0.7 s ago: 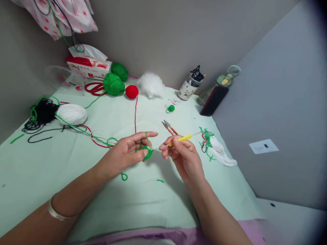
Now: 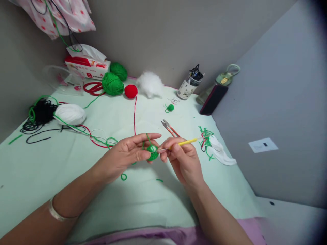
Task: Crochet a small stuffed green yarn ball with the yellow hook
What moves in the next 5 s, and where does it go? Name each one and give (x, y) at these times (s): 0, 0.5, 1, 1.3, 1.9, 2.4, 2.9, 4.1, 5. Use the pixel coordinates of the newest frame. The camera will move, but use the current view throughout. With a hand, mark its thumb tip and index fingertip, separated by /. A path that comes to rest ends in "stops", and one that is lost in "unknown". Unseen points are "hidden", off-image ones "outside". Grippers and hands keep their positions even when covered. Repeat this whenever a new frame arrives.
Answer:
yellow crochet hook: (185, 142) (187, 145) (189, 140) (188, 140) (184, 139) (179, 173) (173, 190) (180, 179) (171, 189)
green crocheted ball in progress: (152, 152) (154, 154) (151, 154) (151, 154) (151, 156) (148, 151) (150, 147) (149, 146) (154, 150)
left hand: (154, 152)/(162, 136) (160, 160)/(160, 136) (157, 157)/(158, 139) (158, 158)/(159, 138) (158, 160)/(160, 141) (155, 153)/(155, 137) (151, 149)/(154, 133) (149, 148)/(153, 132) (155, 149)/(158, 135)
right hand: (174, 143)/(166, 147) (172, 144)/(164, 146) (175, 142)/(165, 148) (174, 142)/(165, 148) (172, 143)/(163, 150) (159, 158)/(151, 158) (157, 161)/(151, 157) (159, 158)/(149, 153) (158, 159)/(149, 156)

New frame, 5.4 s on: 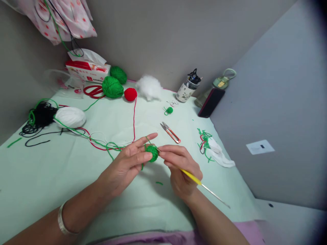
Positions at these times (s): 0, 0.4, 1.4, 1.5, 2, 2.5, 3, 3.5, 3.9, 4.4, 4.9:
yellow crochet hook: (191, 176) (192, 161) (185, 145) (186, 147) (185, 142) (179, 141) (184, 143) (185, 146) (185, 147) (182, 146) (183, 142)
green crocheted ball in progress: (151, 153) (145, 151) (146, 155) (145, 155) (146, 151) (147, 151) (143, 158) (154, 158) (154, 158) (151, 154) (151, 156)
left hand: (153, 152)/(157, 134) (147, 148)/(153, 133) (147, 155)/(154, 136) (148, 155)/(156, 137) (148, 153)/(154, 137) (148, 155)/(154, 136) (146, 149)/(157, 142) (156, 160)/(160, 141) (159, 161)/(158, 138) (156, 158)/(157, 138) (155, 159)/(158, 141)
right hand: (167, 160)/(160, 156) (168, 154)/(161, 154) (168, 148)/(163, 149) (168, 149)/(163, 149) (172, 143)/(167, 146) (170, 139)/(164, 143) (170, 143)/(165, 147) (169, 146)/(164, 148) (166, 147)/(161, 147) (166, 148)/(161, 147) (171, 145)/(165, 149)

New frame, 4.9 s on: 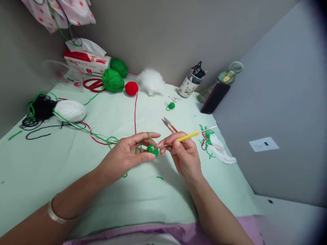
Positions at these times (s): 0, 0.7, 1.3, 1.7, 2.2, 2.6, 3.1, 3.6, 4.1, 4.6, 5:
yellow crochet hook: (186, 137) (177, 182) (192, 145) (189, 138) (188, 137) (186, 147) (184, 137) (181, 146) (187, 140) (188, 140) (185, 152)
green crocheted ball in progress: (153, 151) (154, 149) (144, 148) (146, 148) (144, 149) (154, 151) (151, 151) (151, 152) (150, 150) stops
left hand: (157, 154)/(159, 136) (156, 145)/(159, 133) (147, 139)/(157, 132) (148, 139)/(157, 133) (149, 138)/(160, 137) (160, 155)/(162, 135) (160, 156)/(158, 134) (161, 157)/(155, 124) (158, 156)/(157, 130) (157, 157)/(157, 134) (155, 153)/(156, 132)
right hand: (174, 140)/(167, 144) (164, 158)/(153, 154) (172, 145)/(168, 142) (175, 138)/(170, 138) (176, 138)/(171, 140) (167, 146)/(162, 144) (172, 140)/(165, 141) (163, 149)/(158, 147) (172, 142)/(166, 145) (171, 143)/(164, 147) (164, 152)/(156, 153)

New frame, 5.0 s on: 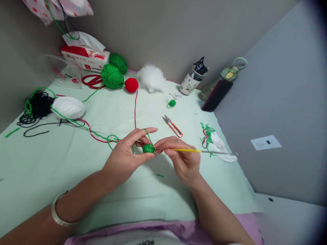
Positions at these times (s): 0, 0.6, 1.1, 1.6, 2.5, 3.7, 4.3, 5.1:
yellow crochet hook: (186, 150) (175, 181) (197, 167) (193, 142) (188, 136) (190, 134) (188, 142) (194, 139)
green crocheted ball in progress: (149, 148) (154, 143) (151, 147) (144, 148) (144, 147) (152, 146) (154, 150) (151, 146)
left hand: (156, 151)/(156, 130) (155, 143)/(153, 126) (155, 144)/(156, 125) (148, 138)/(157, 130) (149, 135)/(160, 133) (152, 137)/(161, 132) (161, 156)/(160, 134) (158, 150)/(153, 122)
right hand: (164, 150)/(157, 151) (164, 156)/(152, 152) (169, 151)/(164, 148) (173, 143)/(168, 141) (175, 137)/(170, 139) (177, 135)/(172, 138) (168, 141)/(163, 140) (174, 141)/(168, 142)

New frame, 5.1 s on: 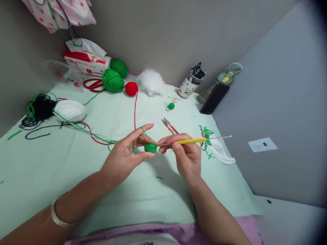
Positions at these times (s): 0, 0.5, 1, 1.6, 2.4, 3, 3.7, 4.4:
yellow crochet hook: (192, 141) (191, 154) (187, 187) (177, 184) (193, 152) (199, 146) (191, 149) (185, 146)
green crocheted ball in progress: (150, 148) (152, 149) (156, 151) (154, 147) (143, 144) (144, 141) (146, 144) (148, 148)
left hand: (157, 152)/(152, 125) (159, 152)/(155, 127) (162, 153)/(160, 132) (158, 149)/(156, 131) (146, 142)/(152, 127) (143, 136)/(149, 132) (147, 139)/(151, 139) (152, 151)/(143, 119)
right hand: (173, 143)/(166, 144) (169, 150)/(161, 151) (164, 160)/(158, 156) (164, 159)/(157, 153) (171, 148)/(166, 144) (177, 144)/(172, 142) (171, 146)/(166, 142) (168, 145)/(161, 144)

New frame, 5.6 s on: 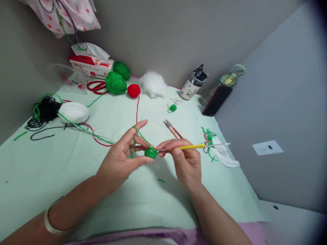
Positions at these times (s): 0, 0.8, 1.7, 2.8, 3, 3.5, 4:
yellow crochet hook: (192, 147) (191, 175) (180, 154) (195, 172) (195, 167) (190, 169) (176, 184)
left hand: (156, 156)/(146, 120) (157, 155)/(149, 125) (156, 154)/(147, 128) (154, 154)/(149, 125) (151, 155)/(147, 123) (155, 154)/(142, 121) (157, 153)/(148, 125)
right hand: (174, 147)/(167, 149) (165, 161)/(157, 160) (161, 150)/(158, 150) (171, 159)/(164, 157) (170, 158)/(164, 156) (166, 158)/(160, 156) (163, 161)/(153, 156)

